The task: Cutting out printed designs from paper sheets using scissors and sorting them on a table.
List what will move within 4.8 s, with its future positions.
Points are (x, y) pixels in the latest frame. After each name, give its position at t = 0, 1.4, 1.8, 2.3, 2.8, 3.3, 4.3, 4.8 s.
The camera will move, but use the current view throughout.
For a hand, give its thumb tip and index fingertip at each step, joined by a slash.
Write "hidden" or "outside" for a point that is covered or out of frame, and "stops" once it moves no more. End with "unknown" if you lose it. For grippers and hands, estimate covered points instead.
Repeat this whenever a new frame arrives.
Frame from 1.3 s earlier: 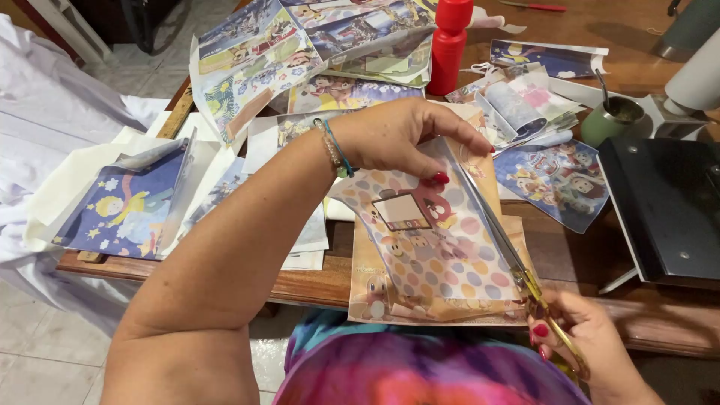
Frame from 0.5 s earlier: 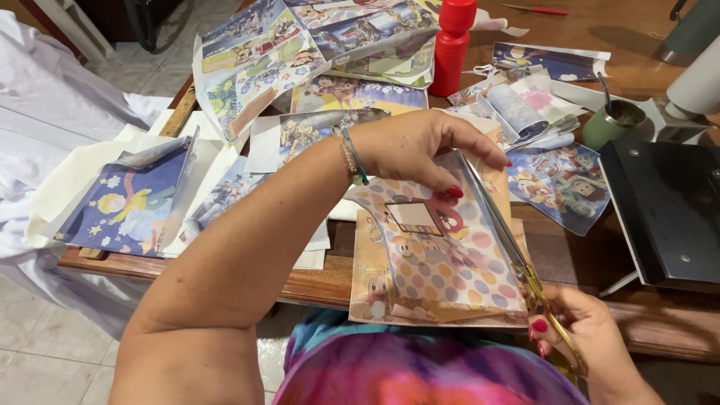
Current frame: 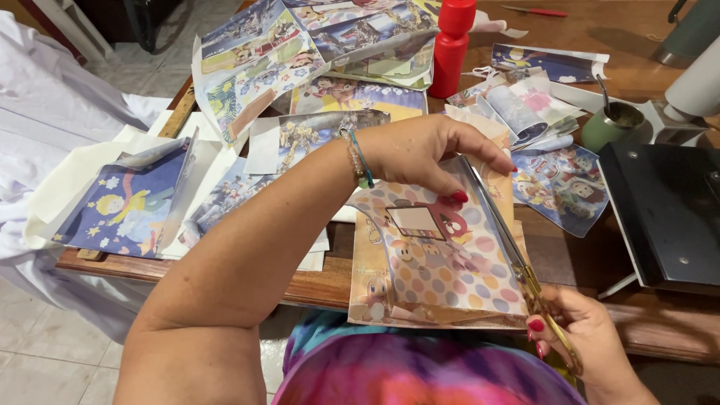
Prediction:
gold-handled scissors: (528, 278) (552, 285) (558, 284) (564, 277) (556, 278) (557, 254) (552, 235) (552, 235)
square polka-dot Pocoyo print: (439, 242) (346, 206) (314, 252) (327, 239) (326, 233) (329, 245) (344, 241) (349, 237)
square orange Pokemon print: (496, 189) (470, 183) (452, 236) stops
left hand: (462, 191)/(512, 171) (390, 159)/(451, 148) (362, 203)/(398, 204) (358, 201)/(393, 196) (357, 199)/(395, 189) (344, 198)/(398, 198) (357, 187)/(401, 179) (363, 188)/(402, 176)
right hand: (526, 334)/(524, 296) (557, 336)/(560, 309) (572, 348)/(573, 310) (578, 333)/(579, 309) (573, 320)/(582, 303) (575, 288)/(590, 277) outside unknown

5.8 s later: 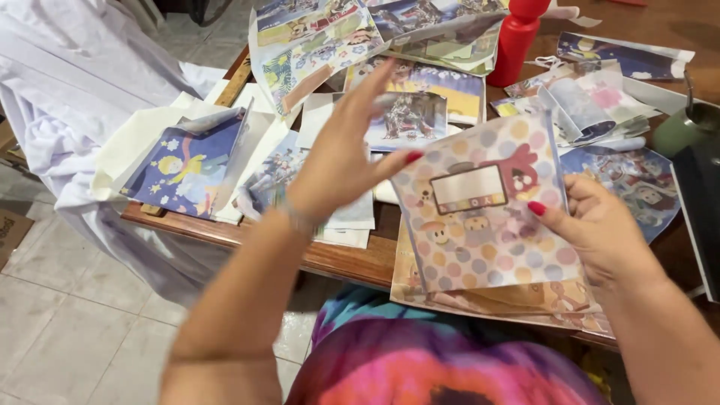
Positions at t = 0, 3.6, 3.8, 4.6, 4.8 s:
square polka-dot Pocoyo print: (486, 208) (282, 173) (297, 179) (292, 186) (292, 186)
left hand: (426, 157)/(393, 60) (240, 156)/(241, 149) (246, 167)/(243, 154) (389, 257)/(390, 231) (390, 255)/(395, 245)

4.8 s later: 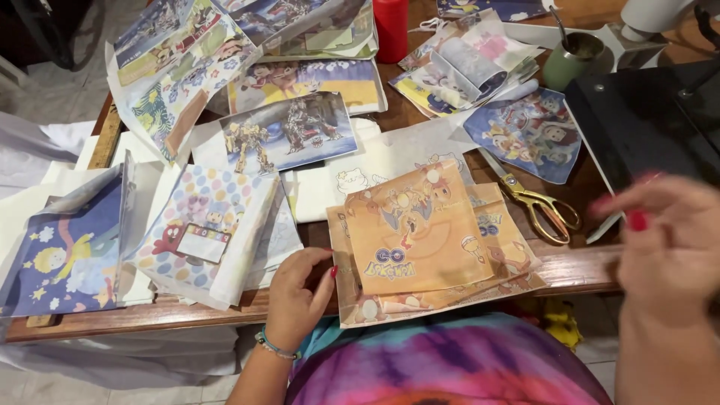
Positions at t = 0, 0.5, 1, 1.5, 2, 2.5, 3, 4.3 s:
square orange Pokemon print: (419, 228) (419, 228) (419, 228) (419, 228) (419, 228) (419, 228) (416, 226) (382, 313)
left hand: (331, 269)/(333, 256) (337, 272)/(337, 269) (337, 272)/(337, 270) (335, 272)/(337, 270) (338, 271)/(338, 269) (338, 270)/(338, 268) (338, 269)/(338, 270) (335, 330)/(355, 305)
right hand: (633, 206)/(641, 189) (561, 227)/(559, 252) (557, 233)/(555, 253) (556, 234)/(554, 260) (554, 236)/(552, 257) (554, 237)/(554, 254) (467, 257)/(491, 237) (450, 366)/(428, 343)

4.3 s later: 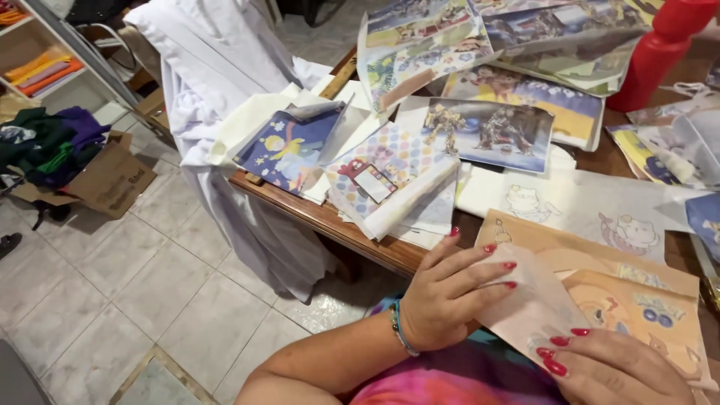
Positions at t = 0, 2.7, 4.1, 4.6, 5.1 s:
square orange Pokemon print: (534, 306) (293, 142) (274, 119) stops
large orange Pokemon print: (579, 254) (579, 254) (550, 252) (284, 92) (305, 133)
small curled orange Pokemon print: (630, 315) (630, 315) hidden (659, 294) (625, 320)
left hand: (482, 295)/(509, 287) (279, 140)/(256, 125) (479, 193)/(481, 189) (239, 129)/(234, 132) (258, 151)/(252, 154)
right hand: (564, 397)/(552, 363) outside unknown

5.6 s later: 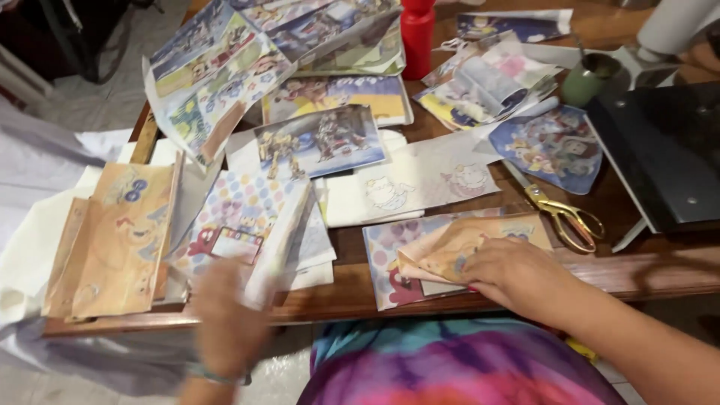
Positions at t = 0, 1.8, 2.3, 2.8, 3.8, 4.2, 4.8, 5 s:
small curled orange Pokemon print: (470, 247) (501, 24) (500, 21) (524, 22) stops
dark Free Fire print: (488, 85) (488, 85) (488, 85) (492, 66) (444, 145) (458, 153) (432, 137) (436, 135)
right hand: (470, 286)/(462, 281) (518, 32)/(515, 34) (511, 23)/(498, 19) (504, 82)/(508, 61) (492, 131)/(490, 110) (464, 165)/(481, 130) (498, 135)/(505, 124) (506, 129)/(512, 119)

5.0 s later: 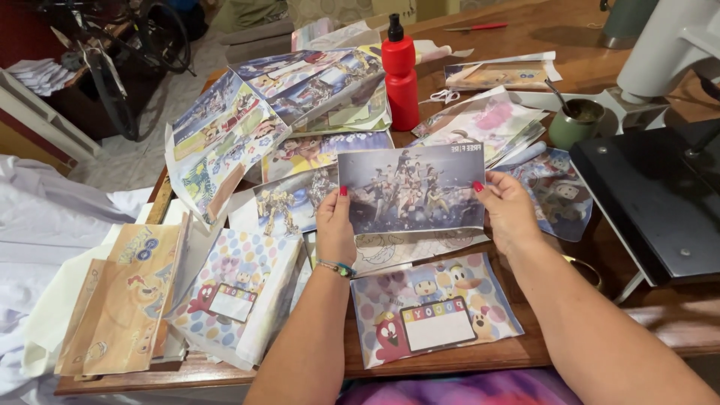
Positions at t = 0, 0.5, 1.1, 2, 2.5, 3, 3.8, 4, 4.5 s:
dark Free Fire print: (412, 189) (419, 186) (422, 185) (424, 185) (438, 204) (439, 204) (432, 194) stops
left hand: (343, 191)/(352, 186) (346, 194)/(354, 193) (349, 191)/(355, 193) (350, 191)/(357, 195) (371, 208)/(365, 201) (368, 212)/(362, 193) (366, 207)/(356, 187) stops
right hand: (475, 183)/(481, 172) (484, 182)/(489, 170) (489, 179)/(494, 168) (490, 177)/(496, 168) (484, 192)/(491, 173) (486, 191)/(492, 173) stops

